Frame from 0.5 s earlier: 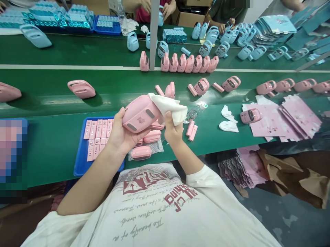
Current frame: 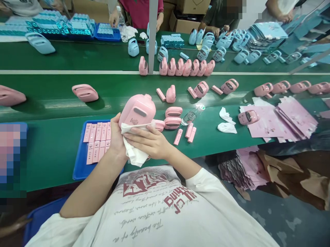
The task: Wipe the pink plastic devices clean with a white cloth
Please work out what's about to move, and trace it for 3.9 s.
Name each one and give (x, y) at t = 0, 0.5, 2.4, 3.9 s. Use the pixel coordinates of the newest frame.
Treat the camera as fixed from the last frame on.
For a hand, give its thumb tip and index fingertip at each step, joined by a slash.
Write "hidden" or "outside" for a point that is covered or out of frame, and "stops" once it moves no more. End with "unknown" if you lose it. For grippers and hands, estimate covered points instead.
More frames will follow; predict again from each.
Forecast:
white wiping cloth: (135, 148) (173, 125) (180, 139) (110, 117)
pink speaker with handle: (137, 113) (144, 128) (127, 82) (127, 82)
pink speaker with handle: (85, 93) (85, 93) (102, 93) (89, 127)
small pink microphone: (178, 137) (178, 137) (178, 135) (111, 88)
left hand: (125, 111)/(144, 114) (126, 128)/(146, 121) (97, 96)/(93, 91) (78, 117)/(77, 121)
right hand: (139, 146)/(126, 142) (158, 131)/(148, 119) (176, 136)/(180, 137) (111, 117)/(103, 112)

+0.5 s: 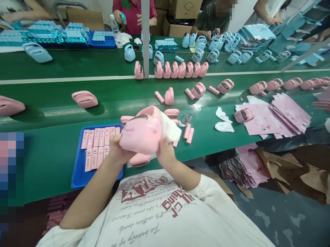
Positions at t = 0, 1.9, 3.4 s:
white wiping cloth: (170, 128) (179, 141) (107, 124)
pink speaker with handle: (142, 132) (124, 88) (124, 88)
pink speaker with handle: (85, 99) (99, 100) (86, 134)
small pink microphone: (176, 142) (176, 137) (107, 95)
left hand: (123, 135)/(143, 126) (94, 103)/(90, 98) (75, 125)/(74, 129)
right hand: (155, 135)/(145, 124) (175, 138)/(179, 138) (108, 123)/(100, 119)

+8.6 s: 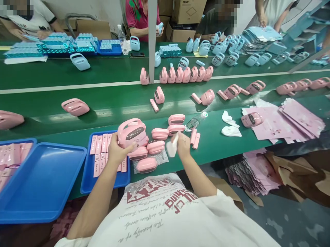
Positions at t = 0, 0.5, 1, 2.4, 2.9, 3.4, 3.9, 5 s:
white wiping cloth: (172, 146) (195, 155) (178, 139) (159, 122) (125, 158) (152, 139) (220, 111) (175, 147)
pink speaker with handle: (133, 134) (113, 108) (110, 101) (127, 100) stops
pink speaker with handle: (75, 107) (75, 107) (75, 107) (117, 143) (106, 148) (104, 164) (151, 149) (144, 154)
small pink microphone: (193, 137) (193, 137) (168, 123) (132, 104) stops
clear plastic bottle: (196, 121) (196, 121) (196, 121) (196, 121) (196, 121) (196, 121) (196, 121) (162, 131)
left hand: (134, 143)/(124, 135) (120, 116)/(112, 112) (118, 113)/(108, 106) (100, 139)/(103, 130) (91, 152)/(94, 142) (73, 167)/(84, 137) (145, 149)/(145, 139) (181, 143)/(176, 134)
right hand: (175, 133)/(170, 141) (195, 144)/(195, 147) (170, 129)/(169, 129) (161, 122)/(153, 115) (124, 174)/(110, 163) (158, 129)/(147, 124) (216, 113)/(215, 108) (171, 133)/(169, 133)

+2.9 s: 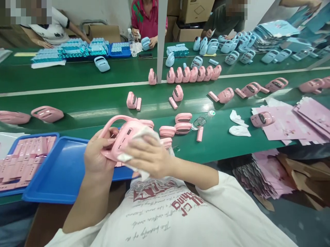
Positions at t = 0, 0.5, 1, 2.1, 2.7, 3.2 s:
white wiping cloth: (140, 148) (162, 133) (227, 109) (182, 143) (176, 144) (203, 131)
pink speaker with handle: (124, 139) (121, 153) (161, 143) (154, 147) stops
clear plastic bottle: (203, 120) (203, 120) (203, 120) (169, 128) (162, 121) (169, 131)
left hand: (114, 141)/(115, 133) (100, 152)/(107, 128) (157, 141)/(157, 132) (188, 139)/(183, 130) (186, 138)/(178, 127) (186, 141)/(181, 137)
right hand: (140, 161)/(127, 151) (168, 124)/(157, 120) (224, 111)/(222, 106) (178, 130)/(177, 130) (176, 132)/(172, 131) (199, 125)/(198, 127)

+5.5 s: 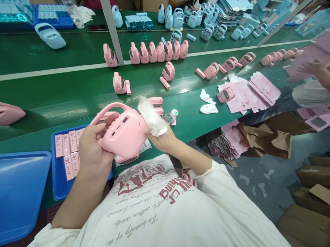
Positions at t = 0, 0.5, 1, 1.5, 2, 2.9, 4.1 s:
white wiping cloth: (152, 117) (159, 118) (125, 152) (130, 148) (137, 135) hidden (136, 103)
pink speaker with handle: (123, 132) (122, 135) (117, 127) (119, 127) (116, 130) (122, 133) (129, 137)
left hand: (106, 126)/(109, 113) (100, 129)/(102, 123) (102, 129)/(106, 118) (103, 129)/(106, 114) (101, 129)/(103, 124) (100, 117)/(102, 123) (104, 122)/(139, 123)
right hand: (137, 139)/(132, 119) (149, 135)/(138, 115) (137, 144)/(122, 132) (144, 141)/(128, 130) (144, 141)/(129, 126) unknown

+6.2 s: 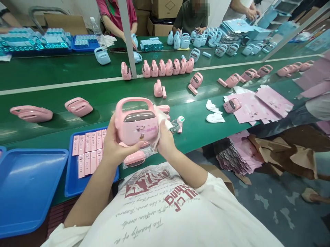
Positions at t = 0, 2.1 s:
pink speaker with handle: (137, 123) (107, 95)
small pink microphone: (180, 128) (187, 106)
left hand: (144, 142)/(126, 114) (102, 97)/(95, 93)

